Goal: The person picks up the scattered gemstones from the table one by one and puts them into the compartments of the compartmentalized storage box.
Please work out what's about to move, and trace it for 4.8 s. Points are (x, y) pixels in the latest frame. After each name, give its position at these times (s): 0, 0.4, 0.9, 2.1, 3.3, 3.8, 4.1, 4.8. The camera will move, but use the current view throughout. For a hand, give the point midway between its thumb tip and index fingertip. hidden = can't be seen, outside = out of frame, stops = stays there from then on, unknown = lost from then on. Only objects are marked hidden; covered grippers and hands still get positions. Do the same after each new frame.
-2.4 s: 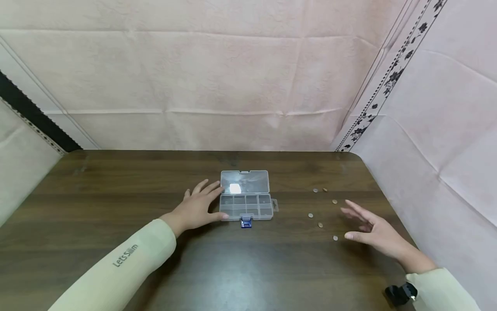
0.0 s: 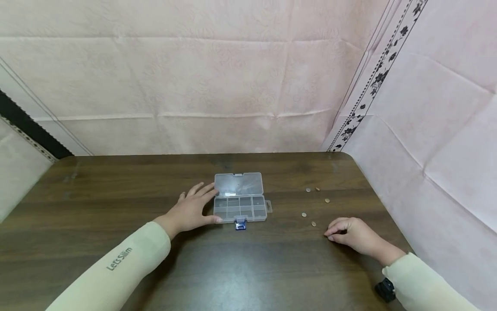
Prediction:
small round gemstone: (327, 236) (326, 231) (316, 216) (275, 199) (259, 199) (257, 201) stops
right hand: (324, 238) (324, 232) (315, 218) (274, 202) (257, 201) (251, 199) (250, 196) (264, 197)

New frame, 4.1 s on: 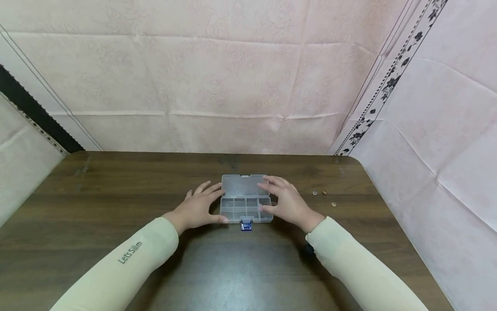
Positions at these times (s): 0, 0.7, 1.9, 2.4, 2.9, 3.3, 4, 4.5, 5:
right hand: (256, 196) (271, 198) (300, 210) (310, 214) (315, 218) (315, 221) (315, 228) stops

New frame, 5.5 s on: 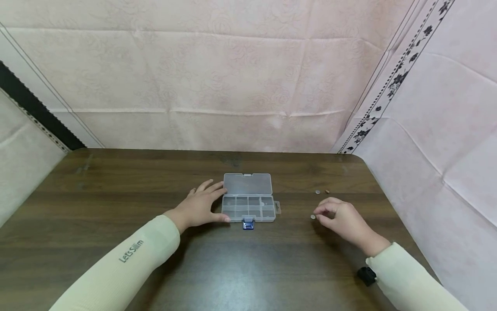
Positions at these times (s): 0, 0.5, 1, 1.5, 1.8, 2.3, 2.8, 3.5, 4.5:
small round gemstone: (315, 214) (303, 208) (286, 205) (272, 202) (265, 199) (258, 200) (255, 200) hidden hidden
right hand: (314, 216) (303, 210) (284, 207) (270, 203) (263, 202) (256, 201) (253, 201) (247, 201) (276, 196)

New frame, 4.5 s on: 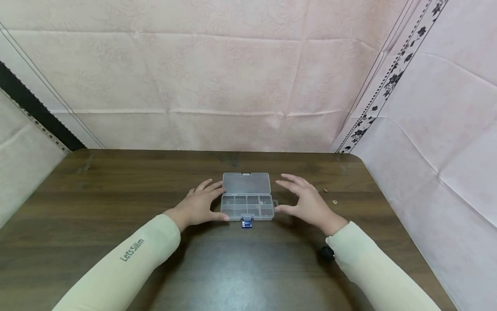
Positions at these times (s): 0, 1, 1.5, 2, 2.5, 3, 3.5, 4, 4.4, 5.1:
small round gemstone: (335, 202) (335, 202) (335, 202) (335, 202) (335, 202) (335, 202) (334, 201) (333, 201) (328, 193) (313, 187)
right hand: (275, 195) (309, 191) (322, 196) (329, 199) (329, 202) (329, 203) (328, 203) (329, 204) (326, 196) (313, 189)

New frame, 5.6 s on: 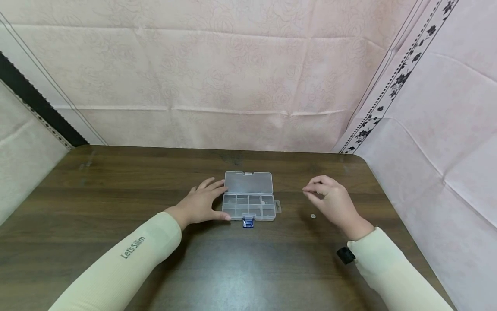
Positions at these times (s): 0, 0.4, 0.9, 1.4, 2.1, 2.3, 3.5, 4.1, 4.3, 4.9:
small round gemstone: (304, 191) (285, 194) (265, 194) (253, 193) (243, 196) (242, 197) hidden hidden hidden hidden
right hand: (303, 192) (285, 195) (263, 197) (252, 196) (240, 199) (239, 200) (232, 194) (247, 189) (254, 188) (275, 189)

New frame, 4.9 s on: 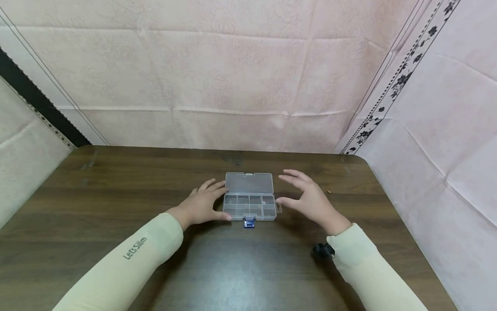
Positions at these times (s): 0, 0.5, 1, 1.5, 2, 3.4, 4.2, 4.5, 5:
small round gemstone: (314, 216) (314, 216) (314, 216) (314, 216) (314, 216) (312, 216) (306, 202) (301, 198) (287, 196)
right hand: (276, 189) (293, 192) (304, 198) (310, 204) (310, 212) (309, 217) (305, 203) (300, 199) (286, 196)

